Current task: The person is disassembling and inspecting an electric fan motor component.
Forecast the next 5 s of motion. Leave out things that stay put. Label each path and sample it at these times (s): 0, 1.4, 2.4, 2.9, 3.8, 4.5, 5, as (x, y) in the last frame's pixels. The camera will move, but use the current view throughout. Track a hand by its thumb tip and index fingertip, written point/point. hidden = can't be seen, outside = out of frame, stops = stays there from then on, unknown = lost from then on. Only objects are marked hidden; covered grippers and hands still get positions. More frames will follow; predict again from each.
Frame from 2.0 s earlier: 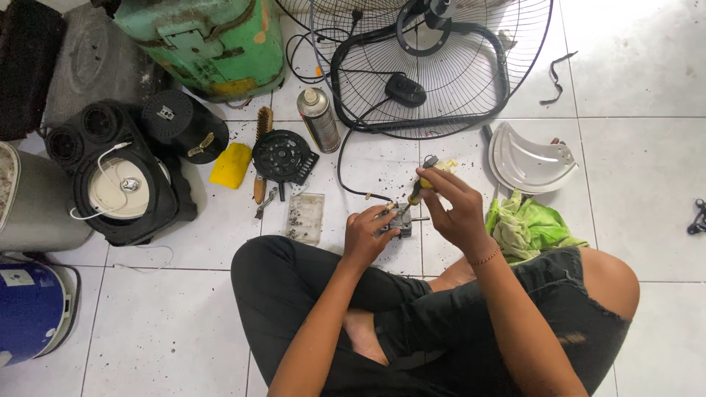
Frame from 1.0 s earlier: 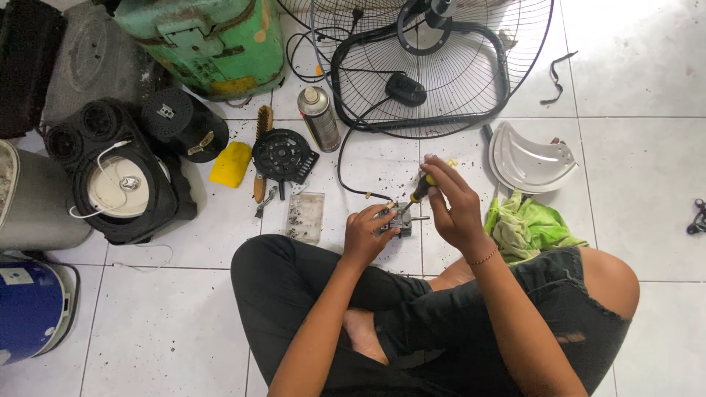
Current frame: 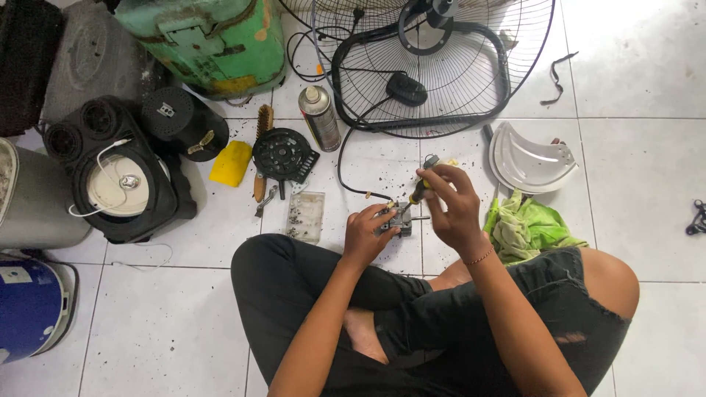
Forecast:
right hand: (422, 188)/(418, 170) (417, 190)/(413, 174) (411, 198)/(405, 180) (407, 197)/(407, 179) (404, 197)/(404, 173) (403, 196)/(403, 177) (409, 196)/(399, 181)

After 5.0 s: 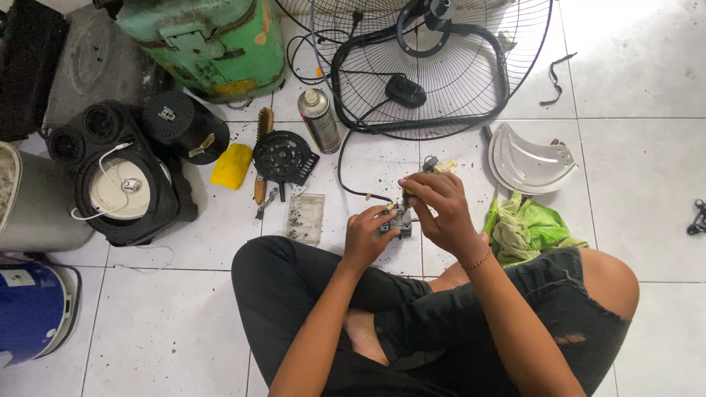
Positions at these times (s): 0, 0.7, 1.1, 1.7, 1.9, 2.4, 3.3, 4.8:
yellow and black screwdriver: (407, 198) (409, 196) (402, 203) (410, 196) (413, 194) (419, 191) (459, 200) (448, 208)
left hand: (399, 231)/(398, 212) (398, 231)/(397, 214) (399, 233)/(397, 215) (396, 242)/(395, 215) (396, 243)/(395, 215) (395, 243)/(392, 216) (371, 226)/(368, 212) (299, 212)/(286, 206)
right hand: (410, 196)/(399, 181) (410, 197)/(404, 179) (406, 209)/(394, 187) (409, 202)/(408, 180) (410, 198)/(411, 177) (412, 198)/(416, 171) (462, 186)/(483, 171) (449, 194)/(469, 181)

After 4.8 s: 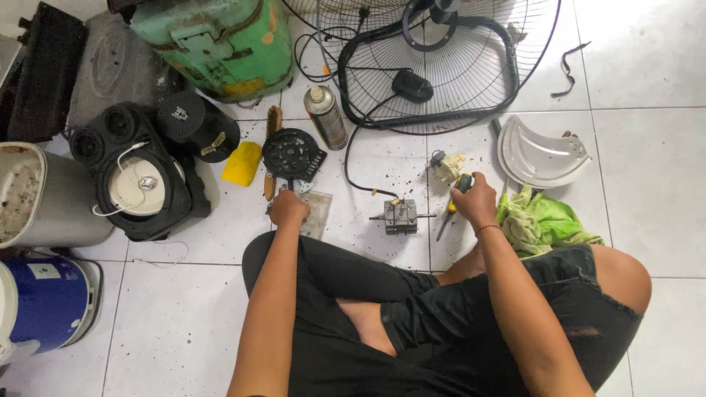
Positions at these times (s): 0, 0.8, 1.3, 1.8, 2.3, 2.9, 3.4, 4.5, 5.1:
left hand: (303, 209)/(291, 203) (392, 247)/(393, 244) (393, 241)/(393, 230) (393, 233)/(393, 229) (383, 223)/(386, 221) (386, 225)/(388, 223) stops
right hand: (454, 189)/(475, 175) (411, 250)/(401, 234) (402, 238)/(399, 231) (400, 238)/(398, 228) (405, 234)/(407, 221) (405, 234)/(402, 223) (397, 229)/(395, 229) (447, 192)/(473, 197) (450, 194)/(457, 204)

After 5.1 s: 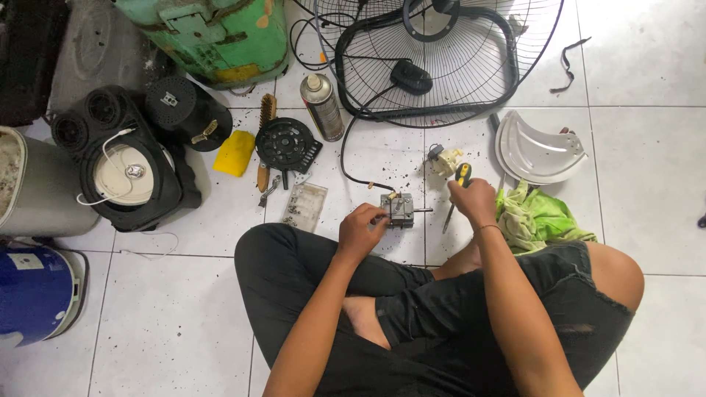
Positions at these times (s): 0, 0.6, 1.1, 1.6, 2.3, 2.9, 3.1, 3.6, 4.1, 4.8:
yellow and black screwdriver: (457, 193) (425, 196) (418, 205) (408, 211) (411, 206) (410, 206) (411, 206) (413, 204) (401, 209) (383, 190)
right hand: (452, 187)/(459, 196) (426, 199)/(461, 160) (411, 211)/(436, 180) (402, 217)/(411, 194) (408, 214)/(422, 190) (407, 215)/(422, 190) (408, 214)/(422, 190) (410, 213)/(423, 187) (399, 214)/(399, 192) (379, 195)/(370, 181)

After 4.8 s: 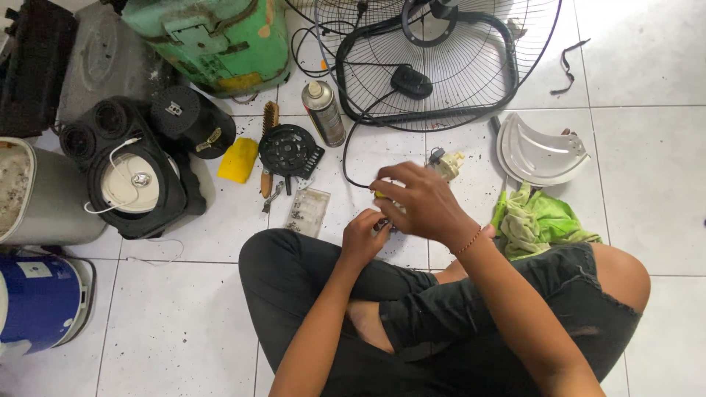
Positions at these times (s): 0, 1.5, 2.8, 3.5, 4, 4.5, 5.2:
yellow and black screwdriver: (382, 198) (392, 208) stops
right hand: (378, 203)/(370, 189) (395, 206)/(386, 195) (388, 212)/(381, 197) stops

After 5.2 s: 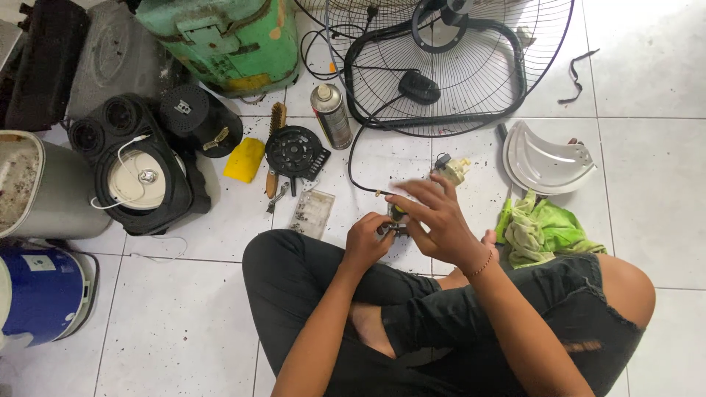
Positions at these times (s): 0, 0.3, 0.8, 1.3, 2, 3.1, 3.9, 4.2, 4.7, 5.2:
right hand: (396, 215)/(387, 200) (397, 215)/(384, 204) (388, 223)/(381, 204) (394, 220)/(389, 200) (402, 216)/(388, 200) (397, 211)/(378, 194) (400, 222)/(385, 203) (391, 230)/(378, 215) (405, 217)/(388, 204) (400, 221)/(385, 207)

